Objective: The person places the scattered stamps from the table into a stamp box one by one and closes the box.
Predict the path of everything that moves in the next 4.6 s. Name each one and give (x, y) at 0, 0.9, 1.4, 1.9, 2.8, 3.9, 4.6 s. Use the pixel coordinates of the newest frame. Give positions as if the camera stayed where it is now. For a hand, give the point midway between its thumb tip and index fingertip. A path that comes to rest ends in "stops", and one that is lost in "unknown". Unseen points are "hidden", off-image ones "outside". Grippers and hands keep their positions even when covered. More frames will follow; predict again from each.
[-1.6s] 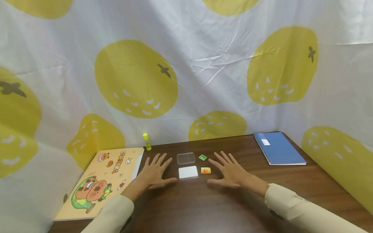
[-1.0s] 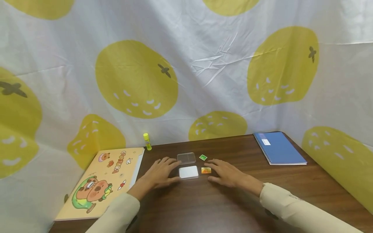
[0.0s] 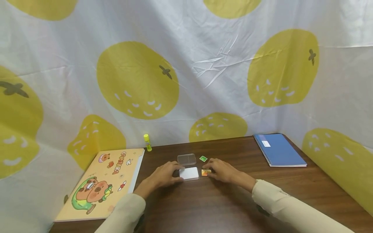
orange stamp: (206, 173) (207, 173) (206, 172) (202, 168) (195, 169) (191, 171) (189, 172)
right hand: (207, 168) (207, 169) (206, 168) (203, 163) (196, 162) (193, 165) (191, 167)

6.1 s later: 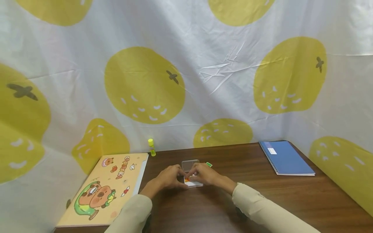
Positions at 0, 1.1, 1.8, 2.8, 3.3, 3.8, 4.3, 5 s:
right hand: (190, 175) (194, 176) (194, 176) (197, 173) (196, 175) (197, 172) (207, 162) (210, 167)

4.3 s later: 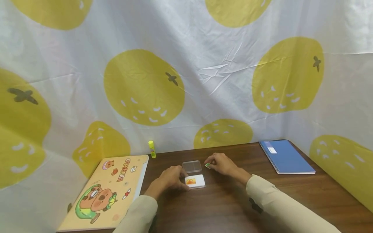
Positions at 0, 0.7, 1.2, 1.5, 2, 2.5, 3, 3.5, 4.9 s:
green stamp: (208, 166) (208, 172) (209, 172) (209, 174) (211, 176) (213, 178) (213, 178) (214, 178) (207, 177)
right hand: (208, 162) (210, 168) (211, 168) (211, 171) (212, 173) (213, 176) (214, 175) (214, 175) (207, 170)

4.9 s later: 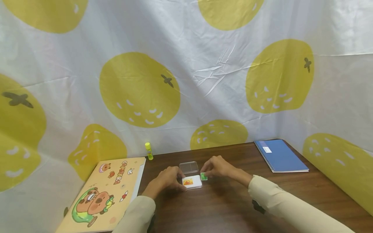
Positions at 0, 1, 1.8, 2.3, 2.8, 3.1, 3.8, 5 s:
green stamp: (204, 177) (197, 179) stops
clear plastic box lid: (189, 167) (189, 167) (189, 167) (189, 167) (189, 167) (189, 167) (189, 167) (191, 176)
left hand: (187, 180) (187, 180) (187, 180) (187, 179) (184, 172) (183, 168) (186, 167) (189, 175)
right hand: (204, 170) (198, 173) (199, 175) (198, 173) (200, 167) (200, 164) (197, 163) (200, 172)

